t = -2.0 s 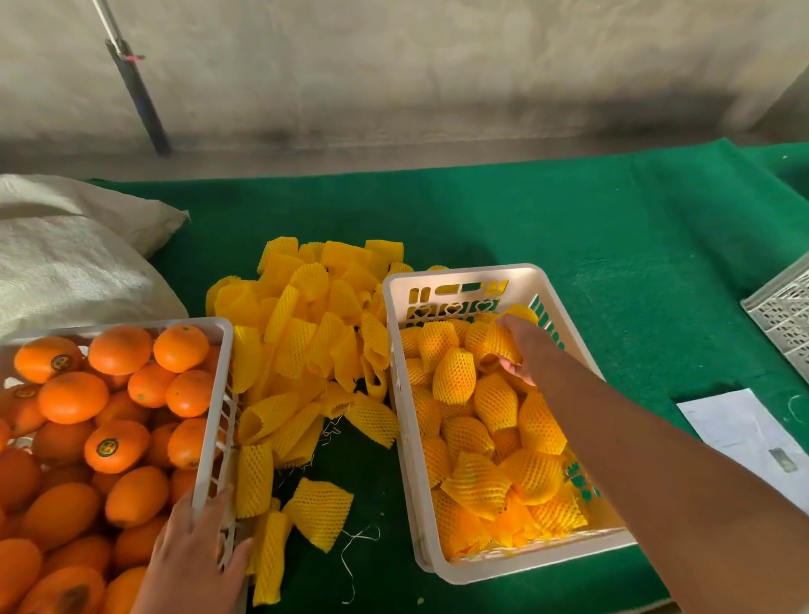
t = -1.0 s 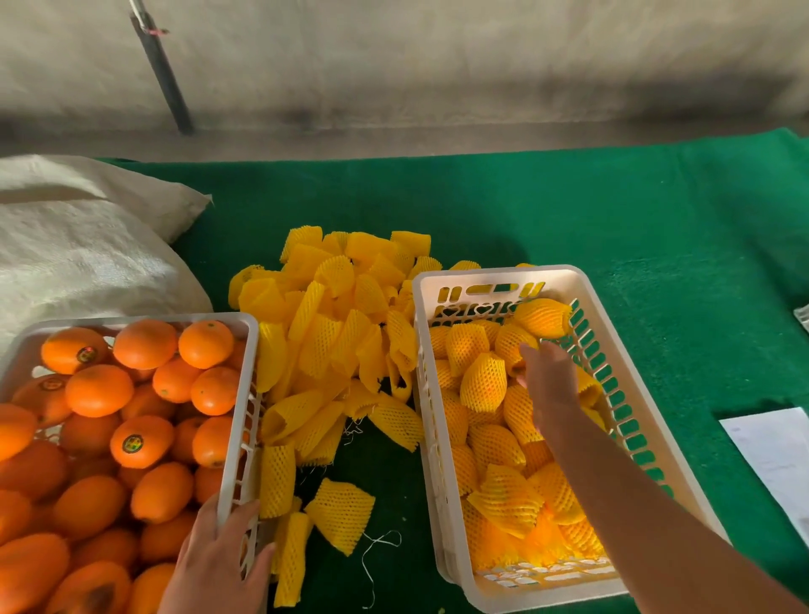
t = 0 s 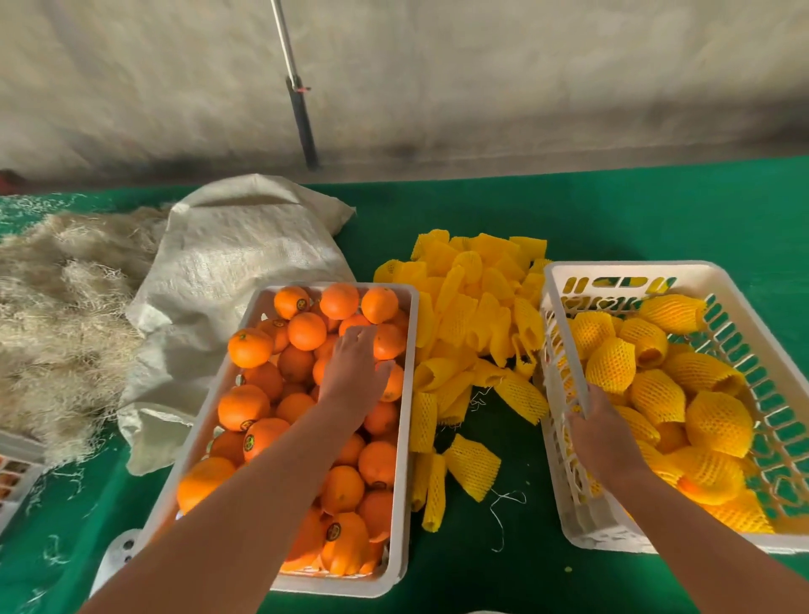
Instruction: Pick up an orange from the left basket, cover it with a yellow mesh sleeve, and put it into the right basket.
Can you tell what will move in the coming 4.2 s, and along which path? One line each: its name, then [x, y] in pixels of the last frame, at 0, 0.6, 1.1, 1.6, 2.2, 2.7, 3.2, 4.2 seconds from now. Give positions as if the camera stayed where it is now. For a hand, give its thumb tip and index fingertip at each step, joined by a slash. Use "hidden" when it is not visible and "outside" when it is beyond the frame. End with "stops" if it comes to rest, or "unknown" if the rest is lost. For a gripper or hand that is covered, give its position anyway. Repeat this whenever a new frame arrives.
orange with sticker: [388, 342] [388, 337] [384, 343] [433, 393] [460, 445] [463, 451] [462, 451] [468, 459]
yellow mesh sleeve: [436, 373] [436, 373] [436, 373] [436, 373] [436, 373] [436, 373] [430, 375] [511, 424]
left hand: [391, 360]/[376, 325] [403, 354]/[380, 321] [402, 350]/[373, 326] [432, 387]/[417, 373] [486, 471]/[467, 415] [481, 466]/[469, 422] [480, 469]/[469, 428] [495, 488]/[475, 419]
right hand: [570, 411]/[579, 385] [569, 408]/[577, 383] [570, 410]/[578, 385] [571, 411]/[575, 389] [541, 397]/[563, 359] [447, 385]/[433, 369] [430, 383]/[433, 375] [515, 428]/[515, 404]

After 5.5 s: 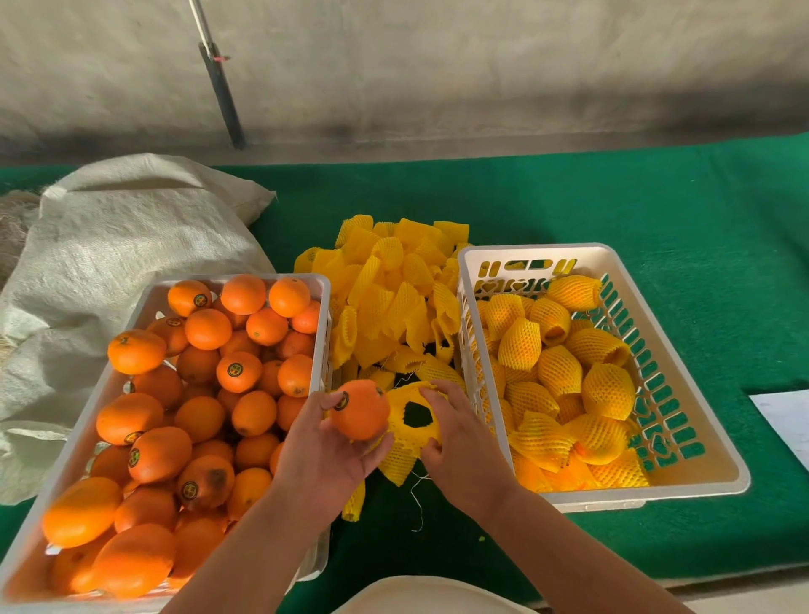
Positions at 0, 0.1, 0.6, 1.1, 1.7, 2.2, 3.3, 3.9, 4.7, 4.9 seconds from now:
orange with sticker: [359, 409] [361, 406] [388, 419] [385, 420] [363, 411] [380, 409] [400, 400] [481, 338] [534, 283] [535, 283]
yellow mesh sleeve: [412, 413] [408, 413] [398, 390] [395, 392] [373, 400] [388, 401] [402, 395] [481, 338] [533, 279] [534, 280]
left hand: [350, 393]/[367, 393] [353, 394]/[359, 391] [419, 421]/[381, 396] [409, 424]/[376, 401] [379, 416]/[351, 391] [402, 431]/[360, 379] [389, 379]/[382, 370] [372, 421]/[358, 394] [368, 415]/[346, 436] [370, 416]/[346, 440]
right hand: [425, 439]/[419, 385] [421, 443]/[415, 387] [396, 440]/[408, 379] [393, 442]/[405, 383] [367, 474]/[353, 420] [353, 434]/[420, 341] [385, 435]/[433, 343] [479, 323]/[497, 310] [516, 282]/[555, 268] [519, 283]/[559, 270]

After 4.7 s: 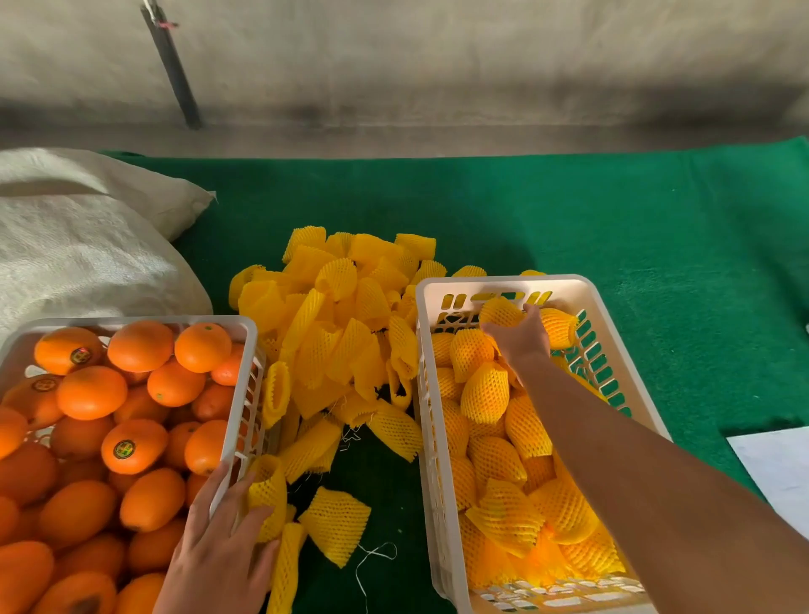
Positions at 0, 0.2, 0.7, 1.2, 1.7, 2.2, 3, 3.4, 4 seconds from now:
orange with sticker: [22, 576] [22, 576] [22, 576] [22, 576] [22, 576] [20, 555] [249, 489] [275, 519] [306, 532]
left hand: [287, 522]/[266, 533] [290, 522]/[267, 537] [285, 548]/[276, 525] [144, 528]/[143, 493] [38, 594]/[18, 557] [30, 588]/[5, 548] [216, 537]/[241, 476] [293, 582]/[262, 498] [305, 586]/[295, 508]
right hand: [484, 320]/[528, 302] [487, 321]/[533, 305] [420, 408]/[447, 379] [412, 451]/[419, 409] [408, 456]/[419, 417] [408, 455]/[421, 416] [405, 455]/[420, 416] [403, 456]/[419, 417] [313, 460]/[318, 413]

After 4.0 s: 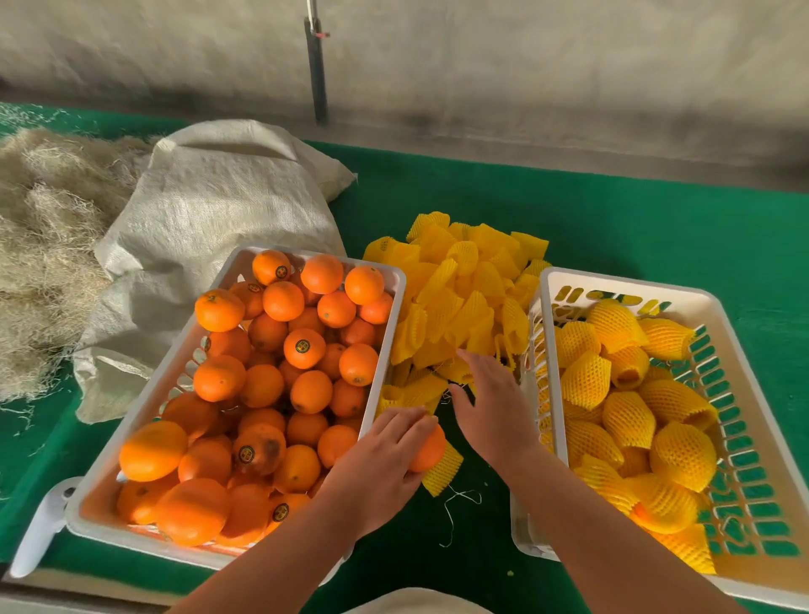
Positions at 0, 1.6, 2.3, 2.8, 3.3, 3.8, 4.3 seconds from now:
orange with sticker: [425, 447] [434, 473] [435, 492] [434, 483] [432, 492] [414, 496] [406, 493]
yellow mesh sleeve: [408, 334] [482, 414] [473, 431] [461, 446] [467, 460] [477, 471] [457, 463]
left hand: [431, 480]/[434, 415] [447, 519]/[462, 434] [455, 538]/[464, 459] [444, 527]/[459, 452] [446, 533]/[462, 465] [380, 565]/[445, 521] [412, 523]/[450, 464]
right hand: [451, 384]/[458, 349] [496, 419]/[502, 403] [496, 430]/[490, 416] [461, 432]/[465, 417] [465, 461]/[477, 449] [500, 441]/[505, 428] [486, 465]/[466, 463]

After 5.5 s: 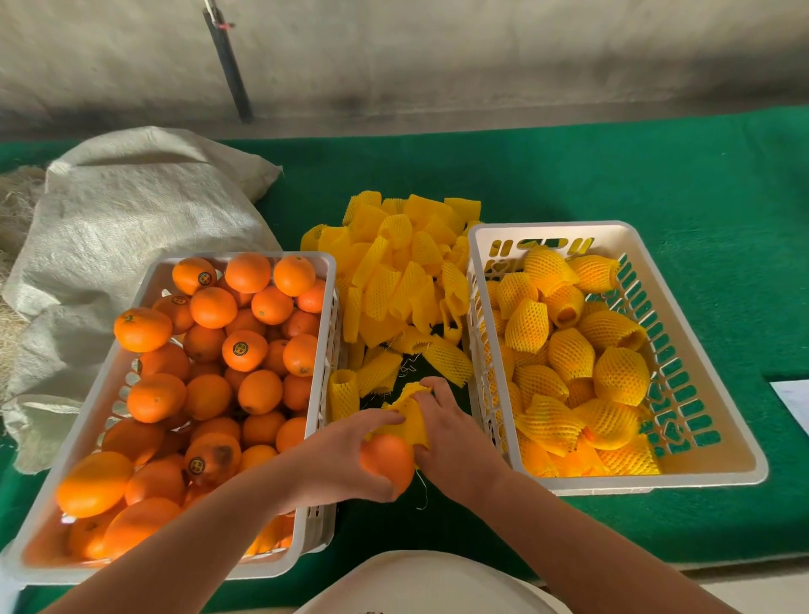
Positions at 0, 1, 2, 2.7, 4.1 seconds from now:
orange with sticker: [386, 463] [390, 424] [377, 409] [347, 399] [459, 381]
yellow mesh sleeve: [407, 415] [406, 394] [384, 380] [362, 389] [462, 377]
left hand: [401, 492]/[409, 414] [418, 431]/[381, 399] [409, 424]/[358, 385] [374, 429]/[323, 379] [369, 428]/[361, 405]
right hand: [408, 447]/[408, 400] [384, 457]/[401, 396] [373, 447]/[390, 384] [373, 423]/[415, 347] [443, 383]/[487, 339]

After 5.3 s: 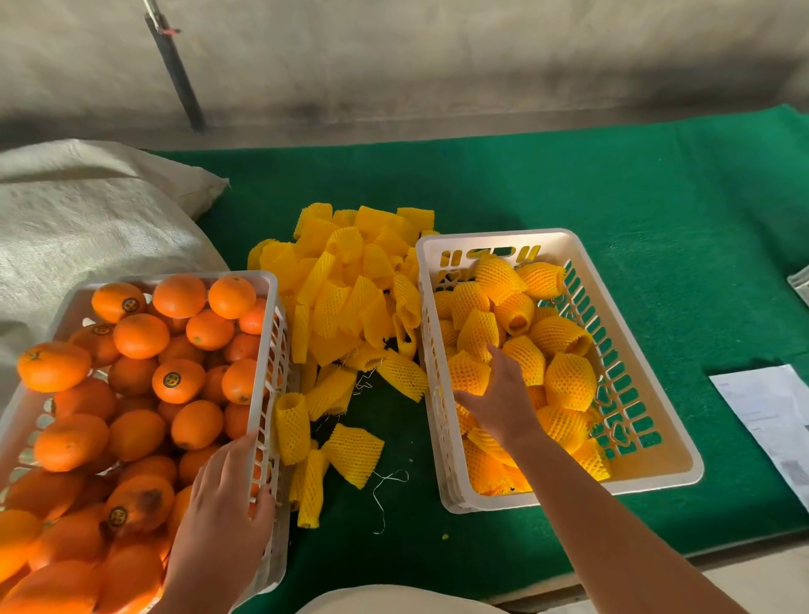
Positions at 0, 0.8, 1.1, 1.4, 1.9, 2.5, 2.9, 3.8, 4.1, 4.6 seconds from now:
orange with sticker: [178, 381] [178, 381] [178, 381] [182, 378] [197, 358] [310, 402] [309, 399] [308, 399] [306, 406] [309, 415]
yellow mesh sleeve: [375, 322] [375, 322] [375, 322] [375, 322] [375, 322] [375, 322] [366, 302] [377, 338] [370, 346] [363, 379]
left hand: [273, 498]/[255, 438] [189, 413]/[156, 384] [191, 395]/[155, 364] [197, 393]/[161, 367] [225, 367]/[176, 338] [330, 429]/[308, 379] [328, 422]/[305, 372] [328, 425]/[308, 374] [333, 431]/[307, 373] [306, 421]/[315, 381]
right hand: [449, 386]/[489, 345] [439, 418]/[447, 382] [436, 424]/[441, 386] [435, 419]/[443, 382] [430, 421]/[447, 382] [352, 355]/[352, 335] [353, 335]/[352, 318] [365, 340]/[381, 330] [381, 349]/[390, 350] [378, 393]/[388, 371]

